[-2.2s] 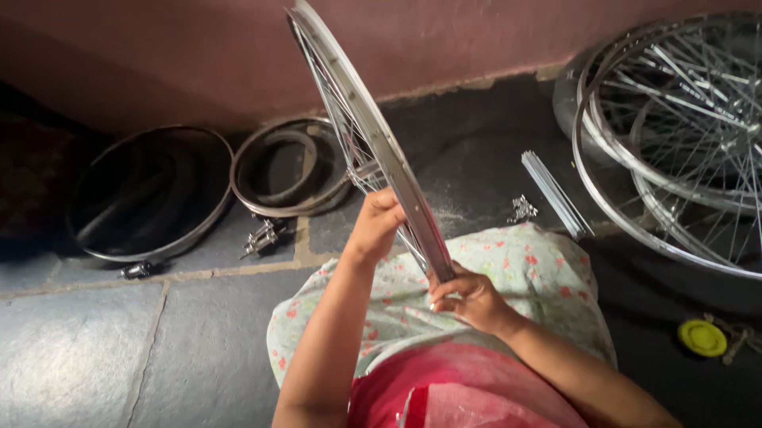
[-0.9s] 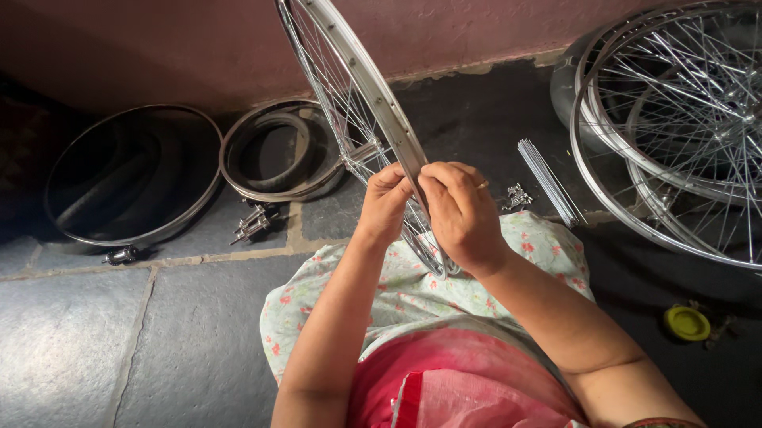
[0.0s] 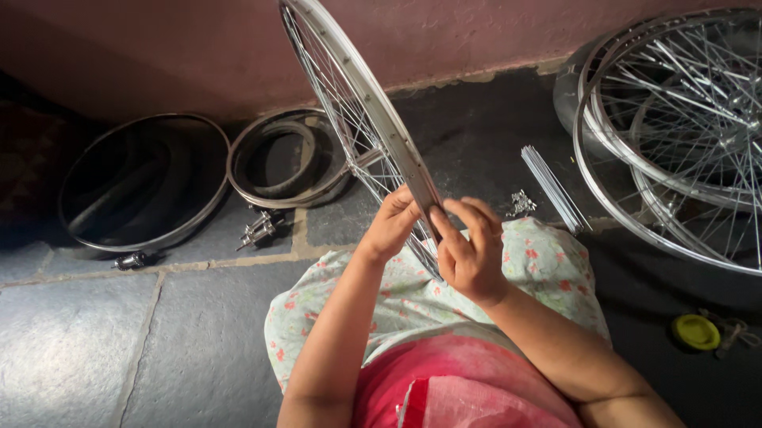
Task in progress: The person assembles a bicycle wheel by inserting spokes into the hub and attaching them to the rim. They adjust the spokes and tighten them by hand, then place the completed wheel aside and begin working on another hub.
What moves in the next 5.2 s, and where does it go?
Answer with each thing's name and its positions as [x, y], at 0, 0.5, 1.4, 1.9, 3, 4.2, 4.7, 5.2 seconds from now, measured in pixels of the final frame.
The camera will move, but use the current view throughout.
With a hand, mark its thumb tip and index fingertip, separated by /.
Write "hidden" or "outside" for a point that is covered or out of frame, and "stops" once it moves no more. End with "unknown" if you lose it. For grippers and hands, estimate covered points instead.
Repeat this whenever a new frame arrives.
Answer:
silver spoked bicycle wheel: [368, 158] [368, 157] [364, 161] [364, 161] [344, 152] [395, 143] stops
left hand: [428, 202]/[438, 203] [430, 203]/[442, 205] [426, 217]/[437, 221] [420, 217]/[426, 212] [276, 86]/[254, 27] [250, 194]/[248, 181] [252, 209]/[245, 194] [250, 213]/[245, 197]
right hand: [447, 232]/[435, 209] [454, 239]/[449, 217] [435, 298]/[432, 257] [430, 297]/[428, 258] [426, 274]/[433, 238] [435, 274]/[437, 239] [427, 60]/[368, 70] [494, 72]/[470, 46]

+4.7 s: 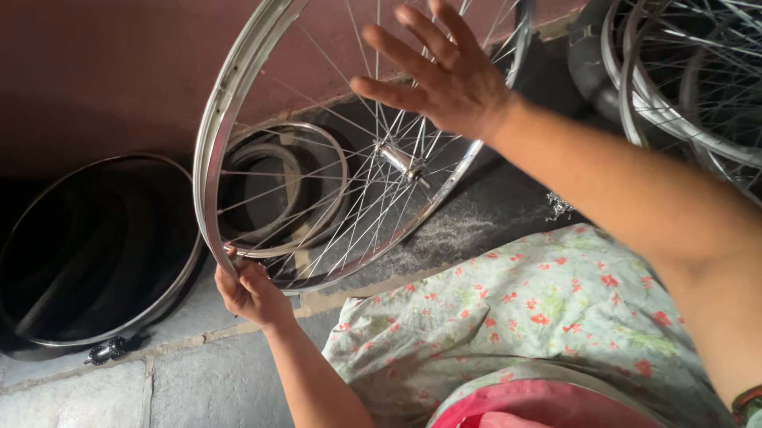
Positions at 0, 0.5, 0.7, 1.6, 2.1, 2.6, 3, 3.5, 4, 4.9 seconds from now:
silver spoked bicycle wheel: [399, 159] [397, 156] [398, 149] [387, 137] [391, 139] [392, 139] [394, 139] [397, 149] [407, 160] [679, 52]
left hand: [244, 272]/[230, 251] [243, 278]/[231, 254] [254, 275]/[232, 248] [273, 255]/[251, 237] [274, 260]/[250, 241] [273, 266]/[250, 242] [280, 262]/[243, 248] [273, 270]/[239, 257] [256, 278]/[228, 269] [402, 214]/[378, 176]
right hand: [430, 51]/[364, 80] [497, 48]/[467, 21] [457, 129]/[455, 84] [373, 59]/[400, 5] [358, 183]/[315, 174] [457, 183]/[427, 190] [509, 171]/[507, 153] [453, 209]/[462, 181] [459, 210]/[458, 180] [730, 232]/outside

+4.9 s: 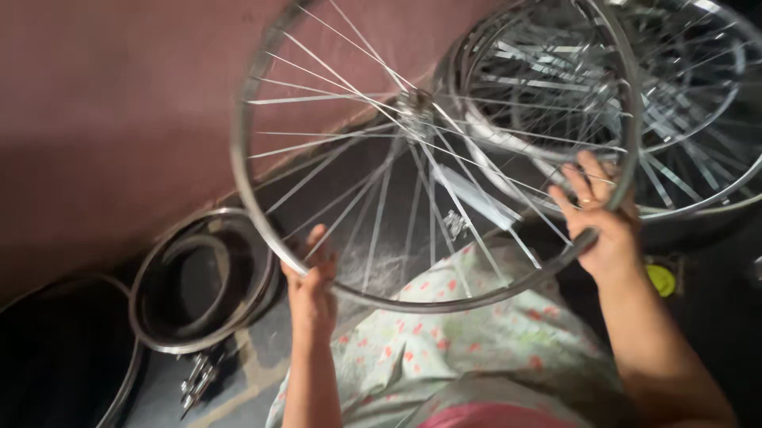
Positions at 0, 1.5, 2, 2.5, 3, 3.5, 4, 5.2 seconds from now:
silver spoked bicycle wheel: [419, 119] [631, 25] [615, 35] [547, 70] stops
left hand: [319, 271]/[295, 241] [402, 310]/[410, 288] [270, 397]/[254, 382] outside/[284, 414] outside outside outside outside
right hand: [582, 216]/[603, 165] [675, 121]/[738, 108] [669, 99]/[737, 103] [573, 173]/[608, 134] [623, 425]/[598, 412] [619, 424]/[596, 401] outside/[604, 400] outside/[537, 407]

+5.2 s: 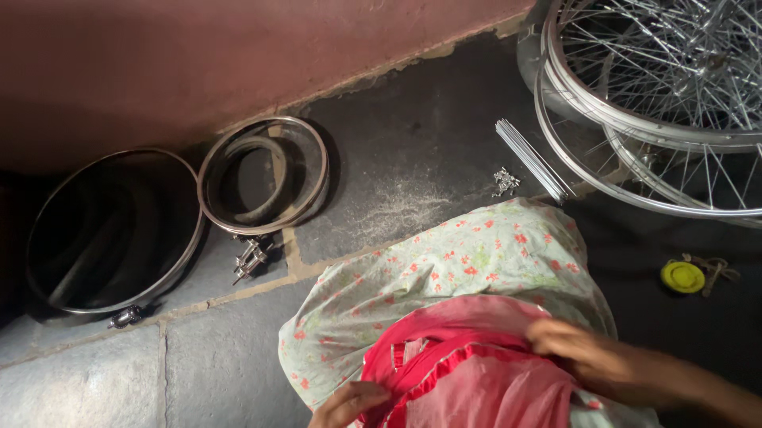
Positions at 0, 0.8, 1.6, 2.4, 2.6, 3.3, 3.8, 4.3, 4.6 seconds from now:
chrome wheel hub: [251, 264] [251, 264] [251, 264] [251, 264] [251, 264] [251, 264] [251, 264] [260, 268] [267, 274]
left hand: [371, 421]/[381, 399] [417, 382]/[427, 352] [441, 344]/[441, 322] [392, 373]/[385, 377] [380, 392]/[375, 397] [372, 336]/[374, 333] [275, 280]/[260, 270] [269, 288]/[262, 278] [272, 284]/[267, 278]
right hand: [564, 378]/[531, 350] [594, 411]/[544, 360] [554, 358]/[536, 340] [585, 394]/[540, 339] [567, 400]/[522, 349] [549, 240]/[548, 215] [561, 237]/[558, 221] [564, 245]/[560, 226] [552, 245]/[549, 225]

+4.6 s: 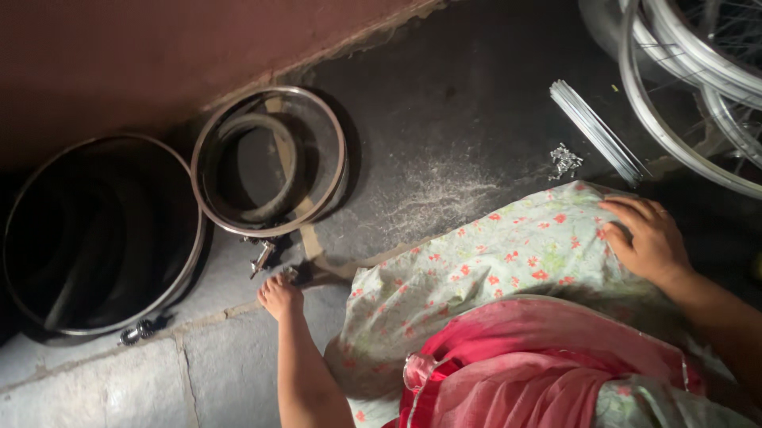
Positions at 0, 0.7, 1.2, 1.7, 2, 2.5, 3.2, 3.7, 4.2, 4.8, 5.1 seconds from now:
chrome wheel hub: [287, 276] [392, 229] [387, 228] [384, 223] [388, 218] [396, 219] [401, 228] [404, 227] [407, 228] [386, 229] [368, 248]
small bunch of steel spokes: hidden hidden hidden [595, 122] [563, 96] [480, 150] [469, 136] [472, 188] [463, 206] [521, 248] [517, 278]
left hand: [286, 275]/[280, 268] [399, 231]/[390, 221] [398, 229]/[381, 219] [401, 216]/[384, 208] [405, 210]/[392, 197] [421, 212]/[402, 201] [420, 228]/[399, 217] [420, 230]/[398, 217] [423, 232]/[401, 219] [403, 218]/[384, 208] [392, 212]/[372, 200]
right hand: [606, 226]/[604, 204] [594, 155]/[609, 135] [602, 153]/[613, 152] [619, 139]/[617, 120] [567, 142]/[557, 122] [483, 165]/[473, 157] [463, 147]/[466, 143] [446, 200]/[451, 193] [441, 218]/[442, 209] [491, 232]/[496, 237] [500, 266]/[515, 276]

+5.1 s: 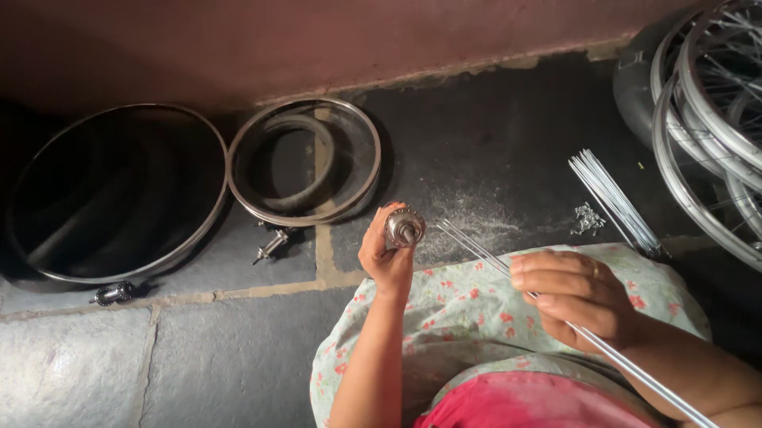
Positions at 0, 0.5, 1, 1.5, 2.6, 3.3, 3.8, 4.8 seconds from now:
chrome wheel hub: [404, 228] [409, 228] [421, 228] [403, 223] [400, 229] [413, 244] [415, 244] [419, 244]
small bunch of steel spokes: [542, 300] [518, 314] [539, 282] [559, 251] [554, 307] [546, 308] [536, 318] [529, 320]
single steel spoke: hidden hidden hidden hidden [328, 164] [350, 176] [350, 175] [331, 168]
left hand: [414, 228]/[399, 210] [421, 227]/[407, 209] [429, 231]/[417, 213] [423, 224]/[404, 211] [422, 222]/[407, 202] [431, 233]/[429, 215] [432, 233]/[430, 214] [435, 235]/[436, 216]
right hand: [524, 287]/[542, 294] [491, 295]/[507, 302] [474, 231]/[461, 221] [526, 238]/[542, 233] [523, 286]/[543, 288] [513, 289]/[517, 290] [501, 300]/[507, 299] [492, 293]/[501, 293]

